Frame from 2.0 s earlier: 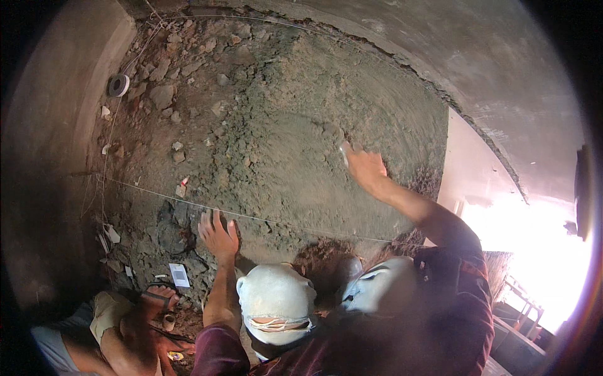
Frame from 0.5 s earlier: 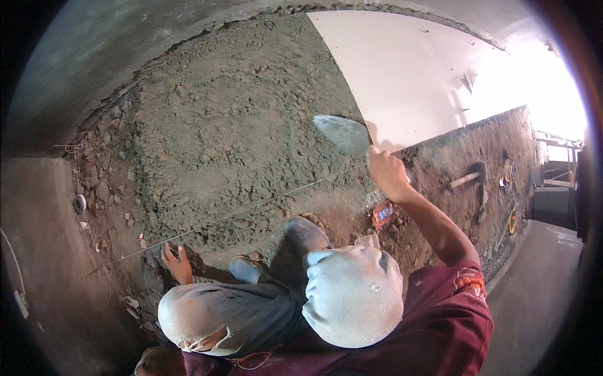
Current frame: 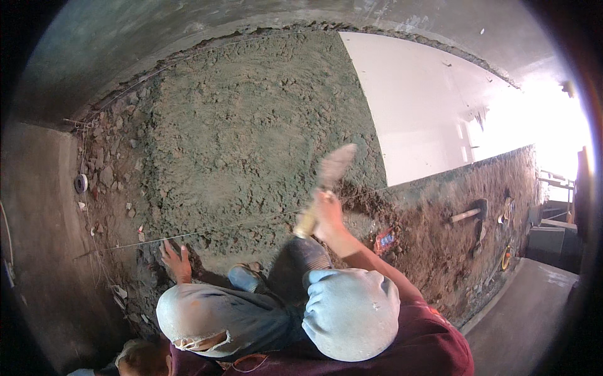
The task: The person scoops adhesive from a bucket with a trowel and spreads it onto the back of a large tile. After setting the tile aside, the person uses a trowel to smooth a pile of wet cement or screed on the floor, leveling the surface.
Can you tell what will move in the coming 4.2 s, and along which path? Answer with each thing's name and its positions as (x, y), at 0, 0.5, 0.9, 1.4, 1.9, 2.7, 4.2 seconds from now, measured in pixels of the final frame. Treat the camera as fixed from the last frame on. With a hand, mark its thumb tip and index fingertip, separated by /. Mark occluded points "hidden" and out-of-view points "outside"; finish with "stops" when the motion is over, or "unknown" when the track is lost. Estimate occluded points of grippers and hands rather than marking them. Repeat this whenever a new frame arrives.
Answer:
pointed metal trowel with wooden handle: (329, 179) (345, 180) (271, 145) (293, 78) (316, 162) (294, 153) (358, 201)
right hand: (314, 189)/(315, 194) (328, 182)/(327, 187) (261, 159)/(265, 161) (310, 105)/(311, 88) (325, 188)/(326, 167) (328, 162)/(313, 148) (361, 227)/(358, 226)

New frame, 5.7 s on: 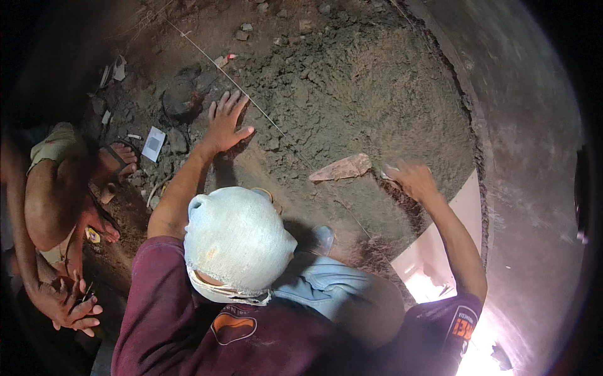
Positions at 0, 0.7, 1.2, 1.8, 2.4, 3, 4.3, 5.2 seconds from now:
pointed metal trowel with wooden handle: (356, 167) (320, 92) (375, 82) (435, 71) (359, 75) (357, 86) (370, 109) (377, 136)
right hand: (390, 180)/(388, 168) (352, 109)/(353, 99) (406, 109)/(408, 101) (432, 94)/(439, 89) (365, 100)/(370, 90) (371, 114)/(373, 99) (350, 123)/(361, 124) (339, 140)/(363, 144)

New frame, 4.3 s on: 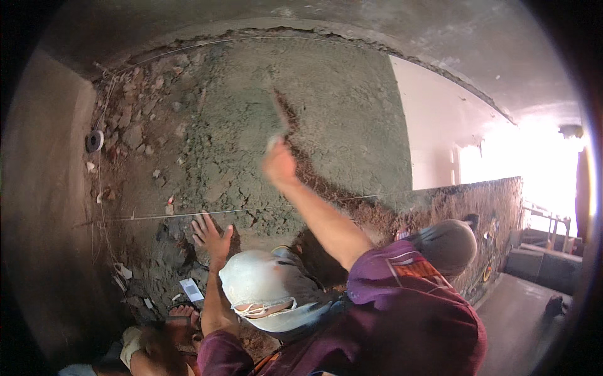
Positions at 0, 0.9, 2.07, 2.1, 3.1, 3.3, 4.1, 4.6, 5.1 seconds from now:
pointed metal trowel with wooden handle: (274, 127) (296, 138) (288, 129) (296, 123) (293, 65) (301, 99) (313, 164) (338, 164) (310, 183)
right hand: (274, 152)/(282, 141) (279, 171)/(296, 153) (307, 148)/(311, 134) (312, 140)/(317, 127) (302, 88)/(310, 79) (325, 117)/(322, 102) (337, 186)/(337, 168) (340, 189)/(348, 175) (291, 212)/(305, 197)

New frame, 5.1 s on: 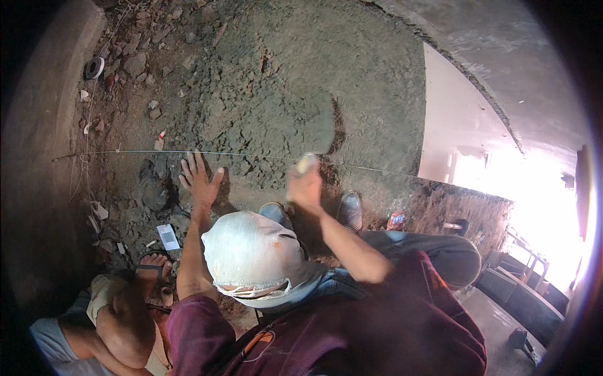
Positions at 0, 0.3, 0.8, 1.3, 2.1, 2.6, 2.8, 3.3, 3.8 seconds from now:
pointed metal trowel with wooden handle: (318, 141) (237, 121) (244, 85) (391, 83) (310, 43) (302, 4) (299, 25) (287, 59) (263, 83)
right hand: (292, 167)/(310, 155) (213, 150)/(230, 137) (227, 111)/(245, 98) (366, 93)/(379, 93) (305, 68)/(315, 65) (308, 27)/(320, 22) (312, 41)/(317, 33) (300, 87)/(305, 73) (297, 92)/(294, 90)

